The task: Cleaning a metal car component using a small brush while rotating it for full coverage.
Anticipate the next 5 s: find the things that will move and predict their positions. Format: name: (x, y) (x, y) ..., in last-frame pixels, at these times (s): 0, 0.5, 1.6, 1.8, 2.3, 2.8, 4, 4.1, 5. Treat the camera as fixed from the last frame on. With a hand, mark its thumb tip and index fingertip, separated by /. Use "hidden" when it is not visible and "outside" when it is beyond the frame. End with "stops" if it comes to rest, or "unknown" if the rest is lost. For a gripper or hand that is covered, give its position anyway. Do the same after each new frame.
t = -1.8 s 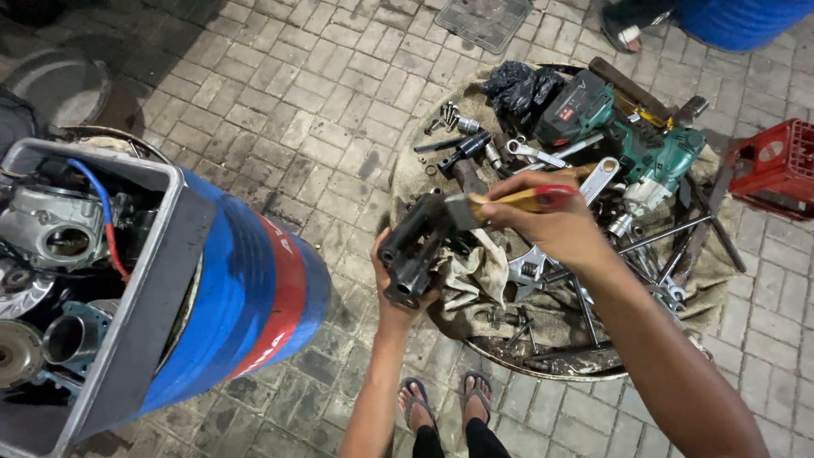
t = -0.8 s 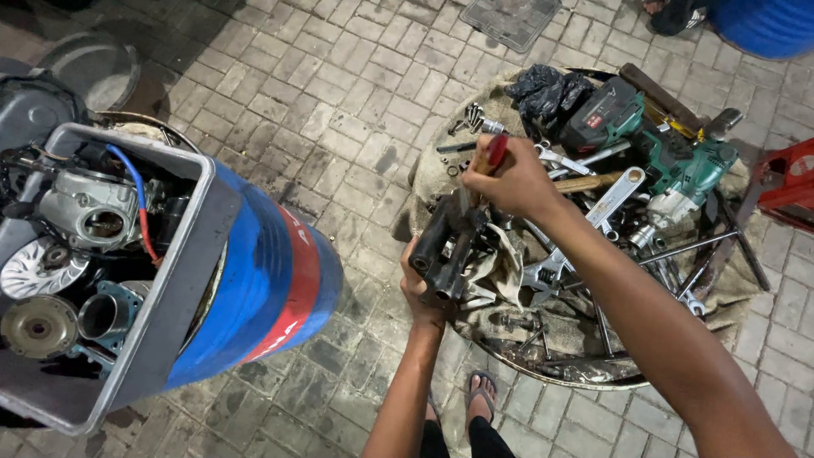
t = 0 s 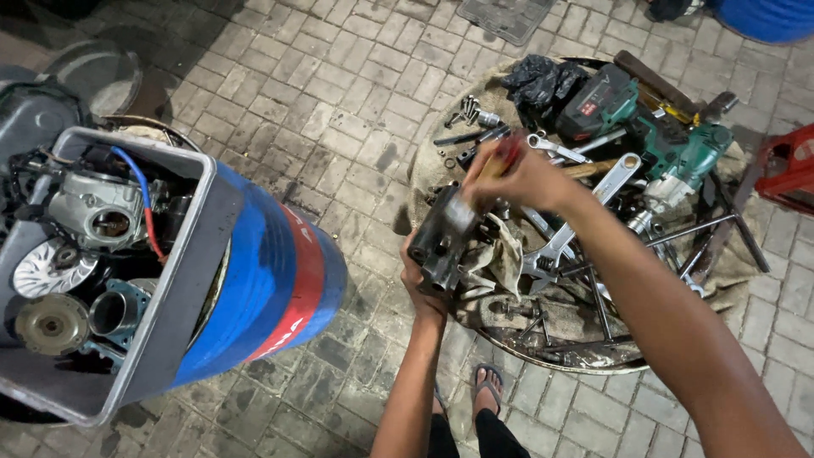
black metal mounting bracket: (441, 239) (441, 240) (407, 201) (410, 197) (433, 181) (512, 177) (500, 191) (501, 190) (511, 176)
paintbrush with yellow and red handle: (483, 182) (523, 171) (470, 156) (489, 153) (511, 169) (571, 70) (478, 163) (479, 175) (514, 239)
left hand: (446, 251)/(412, 230) (441, 238)/(418, 227) (431, 208)/(430, 211) (441, 206)/(428, 197) (462, 193)/(412, 158) (532, 201)/(503, 154) (531, 203)/(481, 161) (541, 205)/(490, 158) (513, 196)/(474, 166)
right hand: (468, 200)/(469, 187) (498, 183)/(501, 169) (465, 162)/(467, 149) (477, 157)/(481, 148) (496, 167)/(505, 163) (546, 68)/(575, 89) (479, 165)/(478, 148) (484, 182)/(483, 168) (504, 239)/(500, 226)

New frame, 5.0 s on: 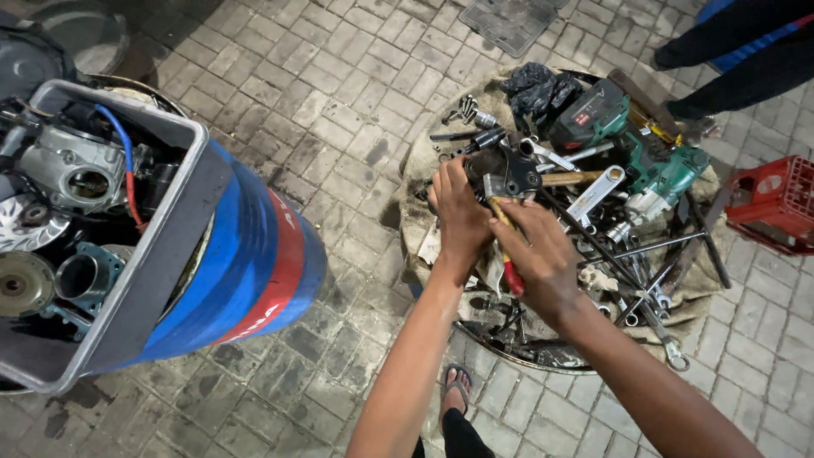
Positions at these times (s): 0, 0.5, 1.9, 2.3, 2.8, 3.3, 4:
black metal mounting bracket: (504, 174) (484, 161) (433, 221) (441, 189) (403, 195) (399, 214) (454, 203)
paintbrush with yellow and red handle: (502, 234) (584, 265) (543, 192) (494, 147) (481, 166) (562, 156) (700, 210)
left hand: (504, 194)/(469, 161) (524, 187)/(459, 153) (449, 236)/(416, 196) (445, 208)/(440, 149) (433, 176)/(419, 169) (411, 188)/(397, 144) (438, 151)/(455, 174)
right hand: (493, 234)/(490, 221) (574, 268)/(578, 264) (520, 193)/(524, 187) (483, 157)/(486, 147) (473, 168)/(476, 161) (536, 152)/(546, 151) (669, 205)/(675, 203)

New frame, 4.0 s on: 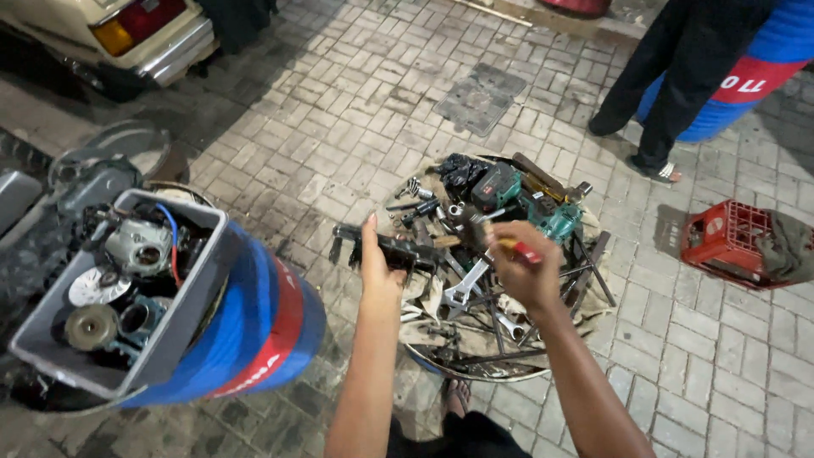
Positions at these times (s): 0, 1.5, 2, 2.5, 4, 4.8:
black metal mounting bracket: (387, 251) (396, 185) (385, 185) (373, 182) (418, 193) (406, 189)
paintbrush with yellow and red handle: (501, 242) (433, 236) (503, 184) (475, 194) (467, 218) (465, 202)
left hand: (369, 218)/(390, 232) (380, 141)/(391, 174) (377, 153)/(393, 151) (358, 175)/(391, 142) (424, 180)/(404, 167) (422, 219)/(408, 178)
right hand: (486, 240)/(486, 238) (425, 229)/(423, 224) (496, 173)/(497, 186) (464, 192)/(468, 193) (440, 245)/(448, 214) (447, 197)/(455, 196)

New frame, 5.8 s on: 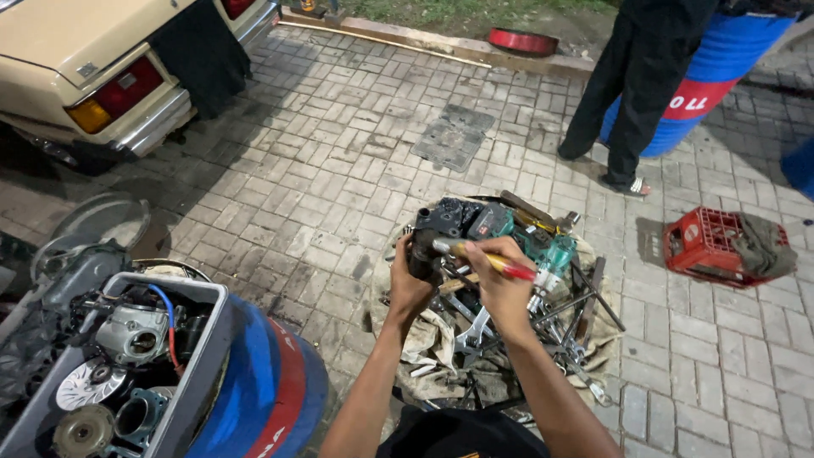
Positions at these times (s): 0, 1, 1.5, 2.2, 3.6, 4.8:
black metal mounting bracket: (427, 246) (425, 251) (422, 265) (419, 257) (430, 233) (411, 236)
paintbrush with yellow and red handle: (476, 256) (505, 249) (489, 242) (477, 228) (472, 243) (444, 233)
left hand: (440, 273)/(421, 231) (428, 283)/(430, 261) (425, 288)/(425, 272) (425, 282)/(422, 269) (434, 258)/(413, 223) (428, 260)/(397, 231)
right hand: (458, 247)/(467, 250) (495, 235)/(509, 247) (467, 230)/(479, 236) (467, 216)/(478, 227) (469, 228)/(478, 239) (439, 220)/(452, 229)

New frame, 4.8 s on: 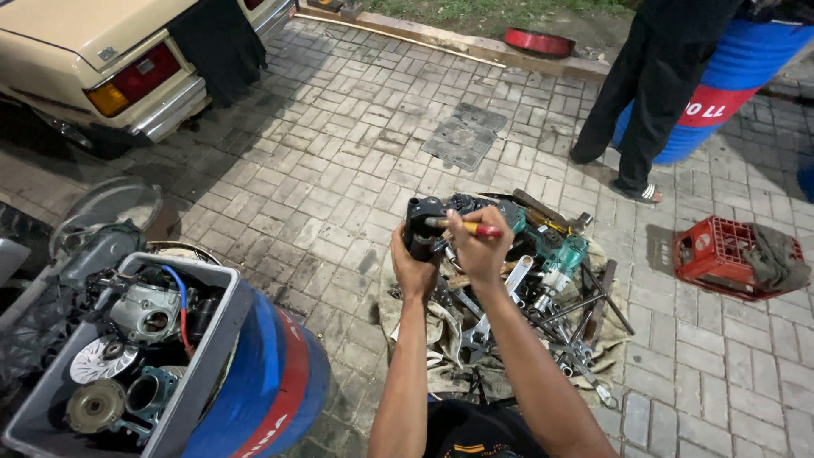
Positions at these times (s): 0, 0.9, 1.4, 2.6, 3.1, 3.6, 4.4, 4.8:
black metal mounting bracket: (424, 228) (415, 230) (422, 239) (426, 253) (421, 248) (414, 247) (408, 261) (425, 286)
paintbrush with yellow and red handle: (458, 225) (470, 242) (470, 243) (478, 256) (474, 243) (452, 251) (457, 249) (479, 238)
left hand: (439, 252)/(410, 222) (431, 260)/(406, 223) (435, 262)/(410, 226) (447, 276)/(416, 245) (432, 272)/(409, 237) (426, 272)/(404, 237) (415, 285)/(390, 253) (436, 303)/(424, 280)
right hand: (454, 211)/(466, 221) (462, 230)/(472, 243) (458, 228)/(471, 236) (468, 241)/(484, 251) (466, 227)/(480, 240) (444, 236)/(457, 248) (441, 240)/(457, 248) (468, 227)/(484, 235)

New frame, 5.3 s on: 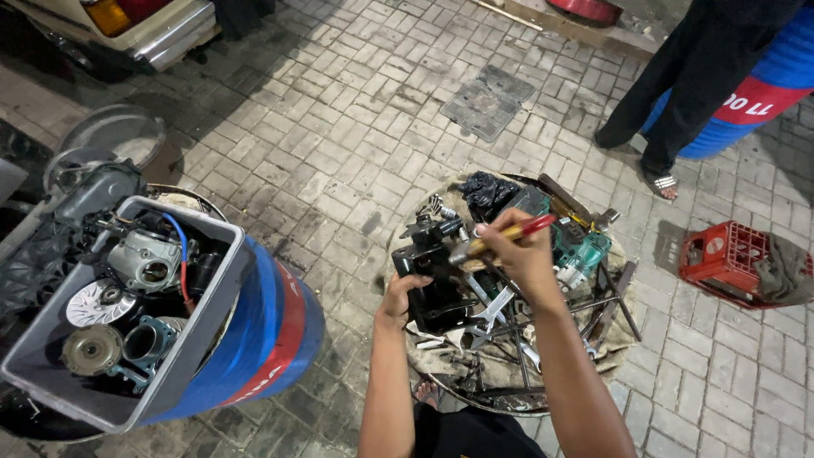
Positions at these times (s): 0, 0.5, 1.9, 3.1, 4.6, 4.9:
black metal mounting bracket: (434, 274) (435, 260) (446, 261) (433, 278) (437, 276) (434, 270)
paintbrush with yellow and red handle: (493, 240) (482, 242) (531, 227) (489, 270) (467, 280) (474, 276)
left hand: (422, 282)/(419, 270) (453, 279)/(446, 262) (450, 290)/(439, 240) (388, 253)/(440, 238) (457, 273)/(452, 259) (446, 249)/(454, 251)
right hand: (471, 230)/(488, 235) (462, 227)/(478, 237) (522, 220)/(531, 231) (471, 264)/(488, 272) (446, 308)/(467, 304) (460, 287)/(465, 291)

